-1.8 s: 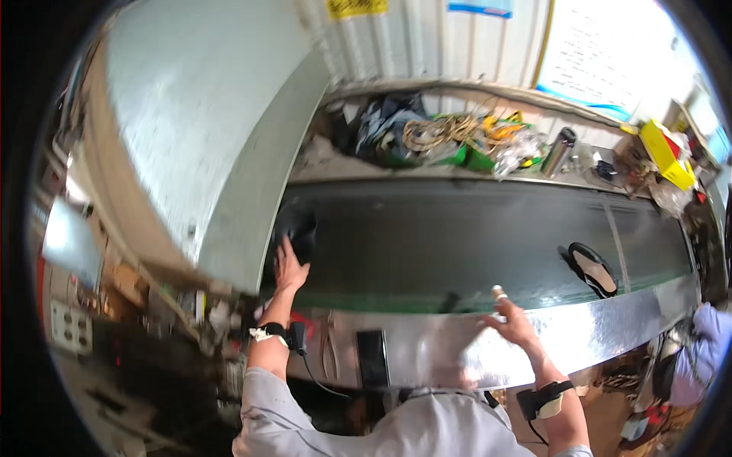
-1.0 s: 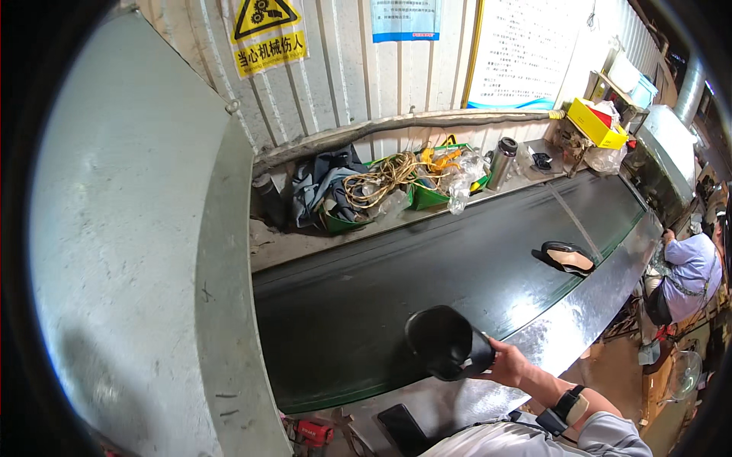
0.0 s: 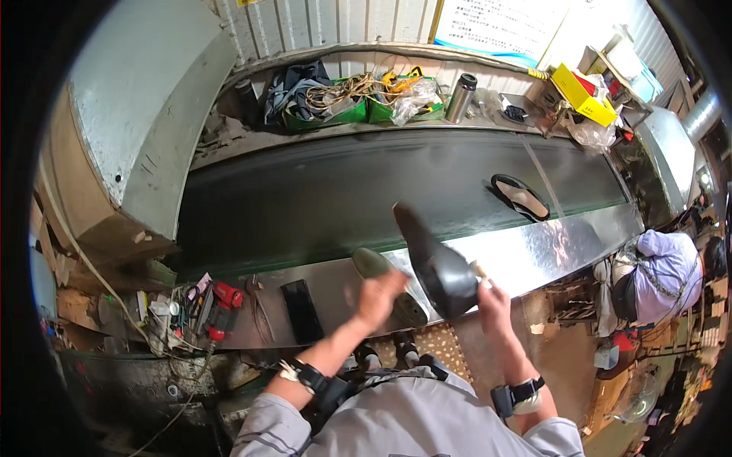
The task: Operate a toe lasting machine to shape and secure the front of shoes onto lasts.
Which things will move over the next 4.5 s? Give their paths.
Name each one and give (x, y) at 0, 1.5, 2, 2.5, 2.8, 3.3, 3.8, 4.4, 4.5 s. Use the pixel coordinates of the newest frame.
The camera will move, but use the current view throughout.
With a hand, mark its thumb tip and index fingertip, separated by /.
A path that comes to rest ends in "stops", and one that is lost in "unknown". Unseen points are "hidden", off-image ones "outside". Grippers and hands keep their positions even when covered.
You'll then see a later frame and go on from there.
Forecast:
black leather shoe upper: (437, 267) (387, 322) outside outside outside outside outside outside outside
green shoe last: (387, 283) (428, 354) outside outside outside outside stops
left hand: (387, 276)/(403, 277) (364, 294)/(347, 300) outside outside outside outside stops
right hand: (476, 287)/(469, 278) (425, 334)/(421, 306) (294, 456)/(288, 452) outside outside outside outside stops

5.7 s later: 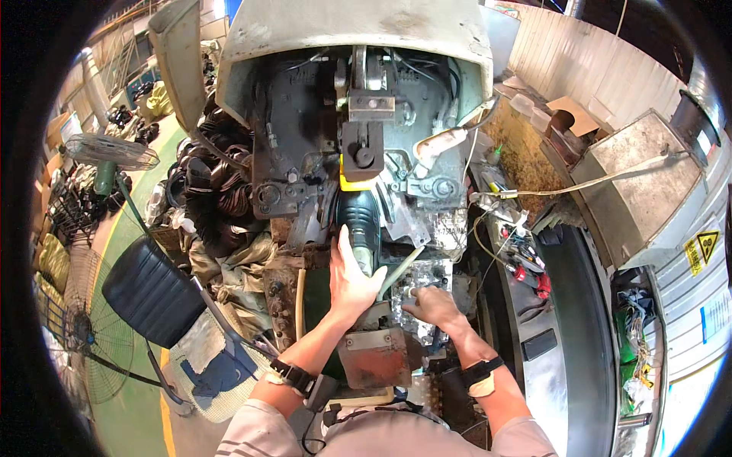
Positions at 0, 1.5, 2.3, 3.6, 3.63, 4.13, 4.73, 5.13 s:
black leather shoe upper: (359, 219) hidden (360, 231) (362, 232) (359, 228) (411, 311) (578, 426) outside
green shoe last: (363, 259) hidden (358, 260) (363, 264) (362, 262) (439, 373) (571, 431) outside
right hand: (403, 308)/(414, 301) (397, 300)/(406, 292) (399, 297)/(407, 291) (350, 288)/(393, 233) (350, 288)/(394, 233) (423, 414)/(466, 343) (583, 442)/(580, 440) outside

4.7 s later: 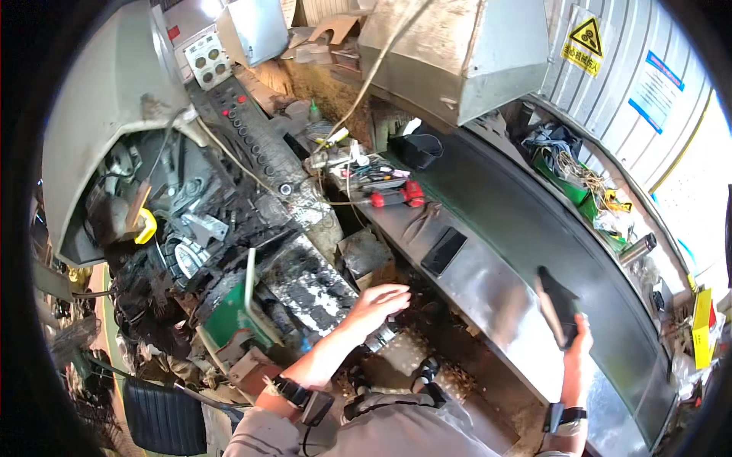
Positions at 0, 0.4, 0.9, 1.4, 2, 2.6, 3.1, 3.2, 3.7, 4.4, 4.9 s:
black leather shoe upper: (558, 306) (604, 333) (612, 344) (612, 344) (612, 344) (612, 344) (612, 344) (612, 344) (612, 344) (612, 344) hidden
green shoe last: (554, 315) (603, 337) (612, 345) (612, 345) (612, 345) (612, 345) (612, 345) (612, 345) (612, 345) (612, 345) hidden
black leather shoe upper: (420, 151) (420, 151) (420, 151) (473, 219) (476, 221) (554, 319) (508, 301) (499, 304) (492, 305) (480, 322) (352, 299)
green shoe last: hidden hidden hidden hidden hidden (502, 242) (505, 261) (503, 261) (488, 335) (477, 360) (378, 350)
left hand: (402, 298)/(405, 290) (385, 293)/(384, 292) (446, 204)/(444, 192) (467, 173)/(466, 175) (414, 165)/(413, 155) (496, 271)/(513, 265) (510, 262)/(511, 277) (506, 266)/(503, 276) (493, 267)/(486, 267) (493, 282)/(481, 278) (313, 234)/(309, 243)
right hand: (581, 316)/(577, 314) (623, 342)/(629, 350) (500, 326)/(501, 323) (511, 256)/(517, 264) (491, 239)/(509, 259) (562, 347)/(559, 341) (500, 355)/(506, 352) (481, 358)/(487, 351) (472, 341)/(513, 324) (493, 346)/(510, 331) (373, 287)/(372, 280)

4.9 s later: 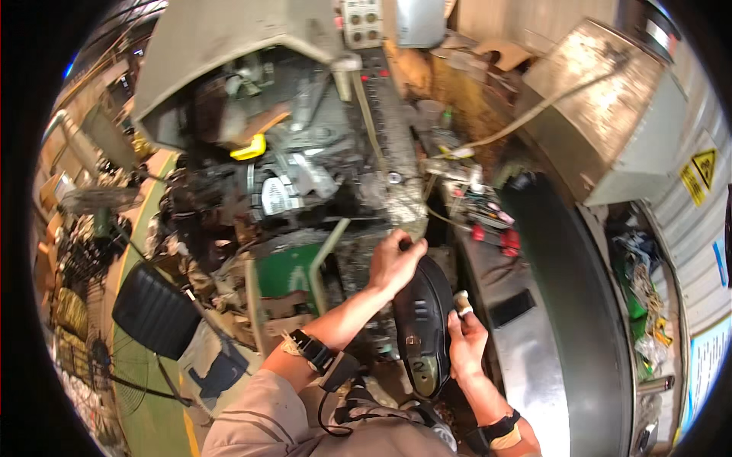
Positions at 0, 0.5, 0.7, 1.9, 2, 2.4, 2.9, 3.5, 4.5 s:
black leather shoe upper: (422, 314) (269, 224) (266, 212) (280, 213) (279, 213) (278, 211) (259, 198) (270, 211) (272, 213)
green shoe last: (423, 372) (298, 284) (293, 268) (300, 277) (299, 277) (298, 276) (280, 258) (275, 245) (269, 244)
left hand: (422, 240)/(410, 244) (256, 234)/(272, 234) (259, 228)/(272, 231) (270, 228)/(279, 234) (269, 227)/(280, 233) (263, 237)/(273, 242) (286, 250)/(263, 223) (294, 246)/(256, 221) (290, 247)/(256, 222)
right hand: (450, 314)/(450, 307) (309, 236)/(307, 231) (304, 225)/(302, 221) (316, 220)/(336, 216) (314, 219)/(330, 214) (319, 220)/(339, 219) (344, 278)/(350, 264) (335, 271)/(342, 260) (331, 267)/(337, 259)

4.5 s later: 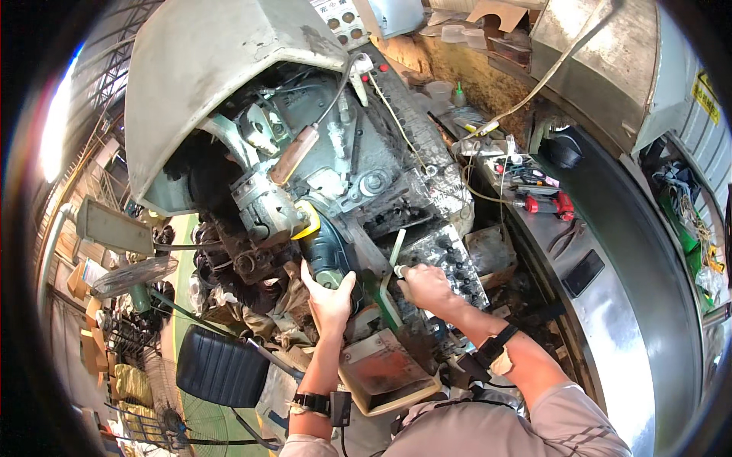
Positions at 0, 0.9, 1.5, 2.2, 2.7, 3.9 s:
black leather shoe upper: (325, 249) (325, 250) (316, 255) (306, 259) (316, 326) (674, 395)
green shoe last: (329, 280) (305, 296) (261, 298) (256, 294) (314, 382) (659, 406)
left hand: (353, 277)/(308, 261) (360, 290)/(307, 268) (355, 290)/(310, 264) (322, 288)/(324, 276) (334, 293)/(334, 273) (557, 290)/(562, 278)
right hand: (400, 284)/(403, 273) (408, 275)/(413, 270) (412, 267)/(414, 258) (335, 301)/(346, 241) (401, 375)/(405, 314) (663, 424)/(666, 435)

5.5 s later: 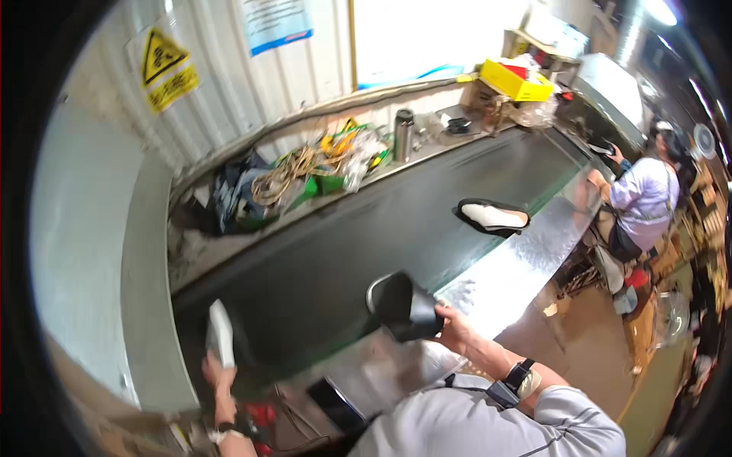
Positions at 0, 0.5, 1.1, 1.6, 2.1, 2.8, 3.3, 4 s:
black leather shoe upper: (404, 306) (437, 295) (410, 348) (419, 357) (419, 368) outside outside outside
green shoe last: (221, 337) (401, 347) (448, 367) (459, 370) (466, 380) outside outside outside
left hand: (233, 364)/(214, 348) (435, 373)/(446, 361) (376, 325)/(378, 329) (387, 332)/(376, 338) (388, 350)/(374, 355) outside unknown
right hand: (437, 305)/(430, 304) (489, 302)/(470, 305) (457, 386)/(454, 377) (460, 385)/(454, 349) (471, 384)/(454, 351) outside outside outside

